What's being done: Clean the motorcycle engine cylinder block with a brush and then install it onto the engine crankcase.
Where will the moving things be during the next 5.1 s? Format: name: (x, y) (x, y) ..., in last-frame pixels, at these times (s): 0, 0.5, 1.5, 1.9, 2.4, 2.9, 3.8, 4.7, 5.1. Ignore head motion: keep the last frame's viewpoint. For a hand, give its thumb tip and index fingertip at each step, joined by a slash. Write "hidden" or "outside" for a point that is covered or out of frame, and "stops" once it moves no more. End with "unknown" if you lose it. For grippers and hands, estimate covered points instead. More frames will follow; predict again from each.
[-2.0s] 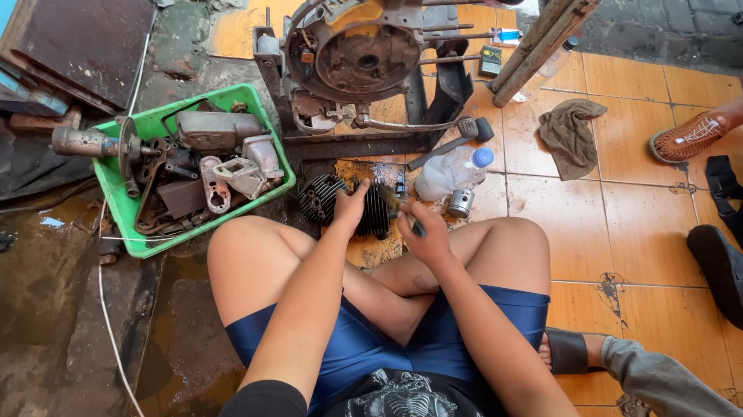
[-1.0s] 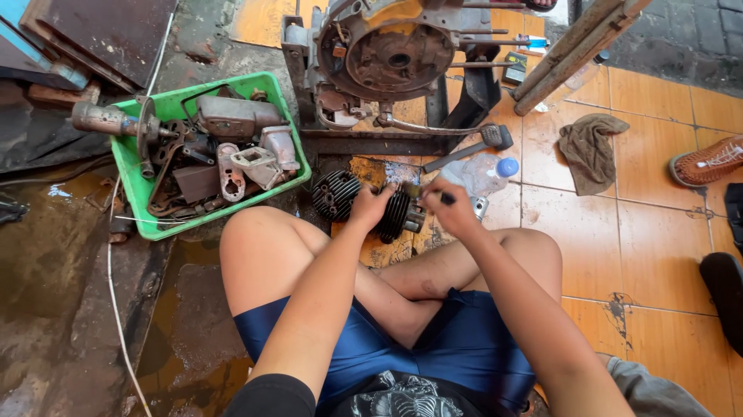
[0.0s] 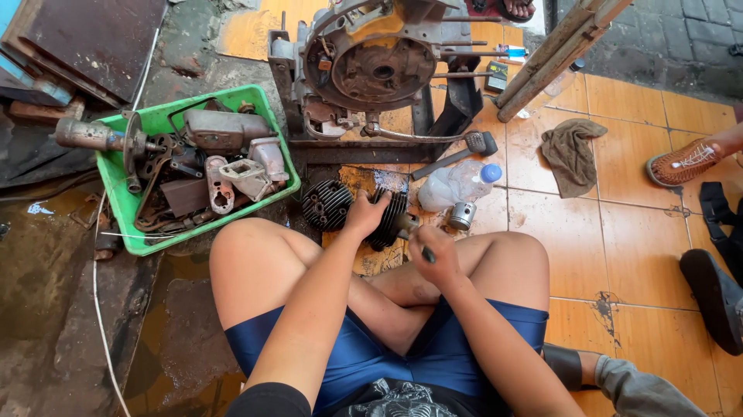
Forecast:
black finned cylinder block: (390, 220) (389, 219) (371, 213) (372, 216) stops
black-handled cleaning brush: (418, 240) (397, 259) (432, 221) (408, 226) (417, 229) (418, 229) (421, 214) (406, 234) (404, 240)
left hand: (392, 193)/(370, 199) (389, 192)/(370, 199) (351, 186)/(347, 200) (362, 187)/(355, 202) (367, 190)/(355, 202) (378, 190)/(365, 197) (371, 189)/(355, 195) (371, 189)/(356, 196) (369, 189)/(347, 196)
right hand: (409, 237)/(414, 244) (388, 263)/(395, 261) (432, 219)/(429, 218) (405, 224)/(407, 222) (417, 226)/(418, 228) (414, 227)/(412, 226) (419, 209)/(415, 210) (396, 231)/(393, 230) (398, 236)/(396, 238)

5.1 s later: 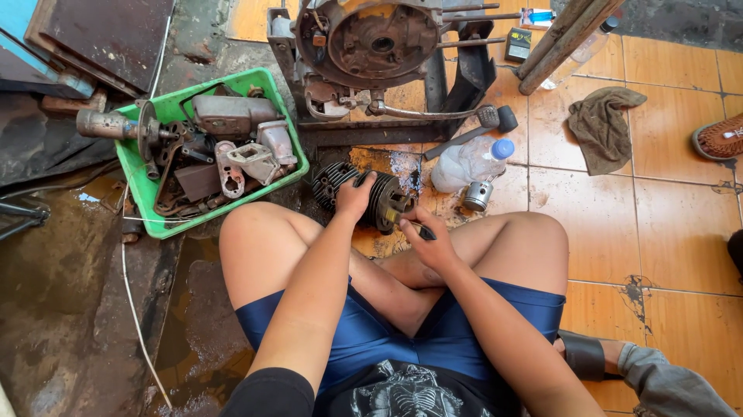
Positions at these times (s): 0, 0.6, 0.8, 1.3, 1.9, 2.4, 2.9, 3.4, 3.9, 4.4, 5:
black-handled cleaning brush: (410, 224) (415, 221) (415, 226) (417, 224) (417, 221) (418, 221) (410, 220) (422, 213) (416, 225) (418, 215) (411, 217)

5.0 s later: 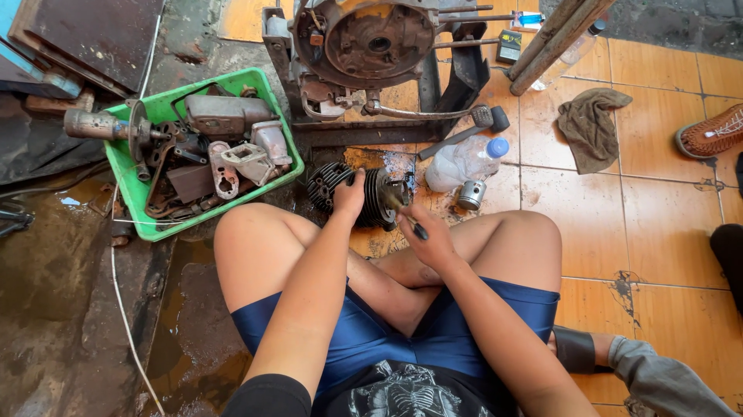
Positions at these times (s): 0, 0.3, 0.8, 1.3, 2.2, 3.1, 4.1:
black-handled cleaning brush: (406, 217) (417, 213) (427, 201) (434, 204) (417, 203) (421, 212) (431, 199)
right hand: (400, 217)/(400, 213) (412, 215)/(412, 210) (425, 200)/(425, 198) (429, 201)/(430, 200) (410, 202)/(410, 203) (412, 212)/(412, 206) (438, 193)/(433, 199)

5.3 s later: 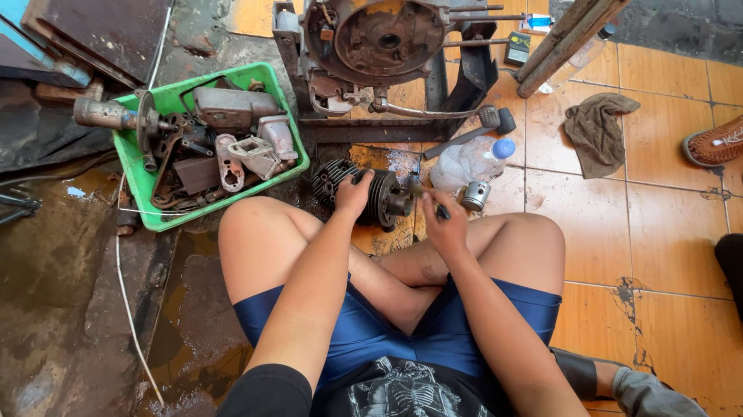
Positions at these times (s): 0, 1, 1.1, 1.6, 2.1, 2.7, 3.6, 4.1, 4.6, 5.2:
black-handled cleaning brush: (430, 200) (427, 199) (415, 211) (423, 207) (413, 221) (410, 217) (408, 215) (413, 212) (439, 215) (415, 221)
left hand: (373, 171)/(353, 178) (376, 173)/(355, 178) (377, 173)/(356, 178) (376, 173)/(355, 178) (376, 172)/(353, 178) (377, 171)/(354, 178) (371, 160)/(354, 167) (380, 173)/(354, 176) (389, 177)/(367, 181) (382, 173)/(362, 179)
right hand: (425, 191)/(423, 193) (425, 193)/(420, 195) (409, 206)/(406, 207) (422, 199)/(418, 203) (402, 213)/(402, 220) (402, 215)/(401, 218) (403, 211)/(399, 208) (412, 210)/(410, 208) (440, 207)/(437, 207) (406, 215)/(406, 221)

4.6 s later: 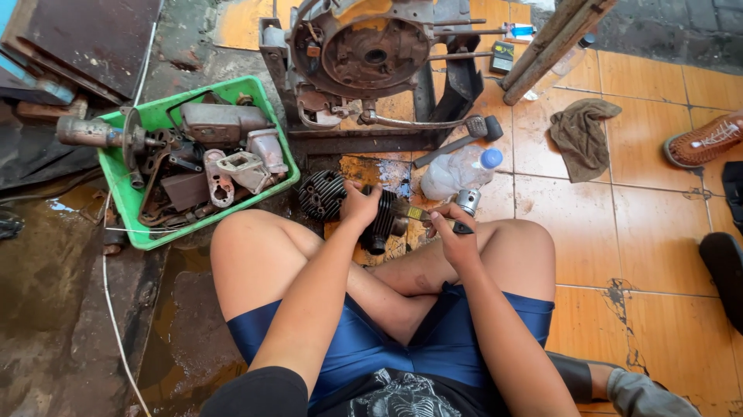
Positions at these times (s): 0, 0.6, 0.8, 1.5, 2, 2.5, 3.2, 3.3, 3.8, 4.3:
black-handled cleaning brush: (435, 220) (411, 227) (423, 213) (412, 223) (425, 205) (416, 222) (425, 219) stops
right hand: (436, 212)/(433, 212) (403, 221)/(403, 228) (418, 209)/(415, 214) (405, 224)/(404, 223) (422, 201)/(417, 210) (408, 213)/(407, 221) (418, 214)/(418, 221) (421, 210)/(419, 217) (415, 217)/(414, 228) (416, 215)/(420, 229)

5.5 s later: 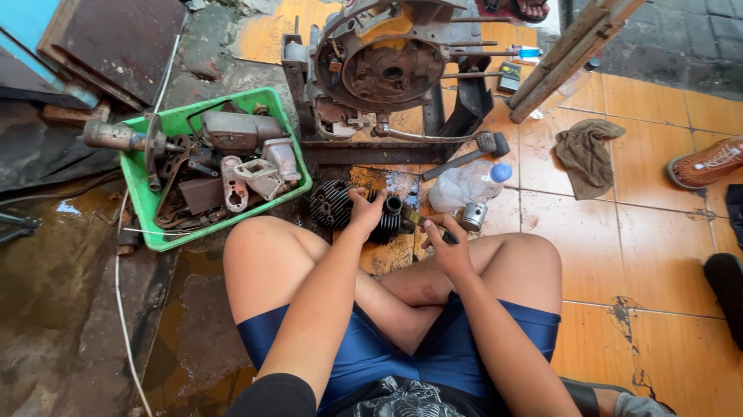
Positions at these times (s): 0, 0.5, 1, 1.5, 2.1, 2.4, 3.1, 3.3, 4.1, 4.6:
black-handled cleaning brush: (430, 226) (410, 241) (409, 234) (400, 251) (435, 221) (429, 222) (424, 225) (429, 225) (431, 231) (436, 210)
right hand: (428, 222)/(426, 219) (404, 239)/(404, 235) (405, 237)/(406, 237) (388, 259)/(395, 254) (433, 215)/(428, 215) (428, 218)/(424, 218) (424, 219)/(417, 223) (426, 221)/(422, 224) (422, 228)/(422, 234) (435, 209)/(430, 213)

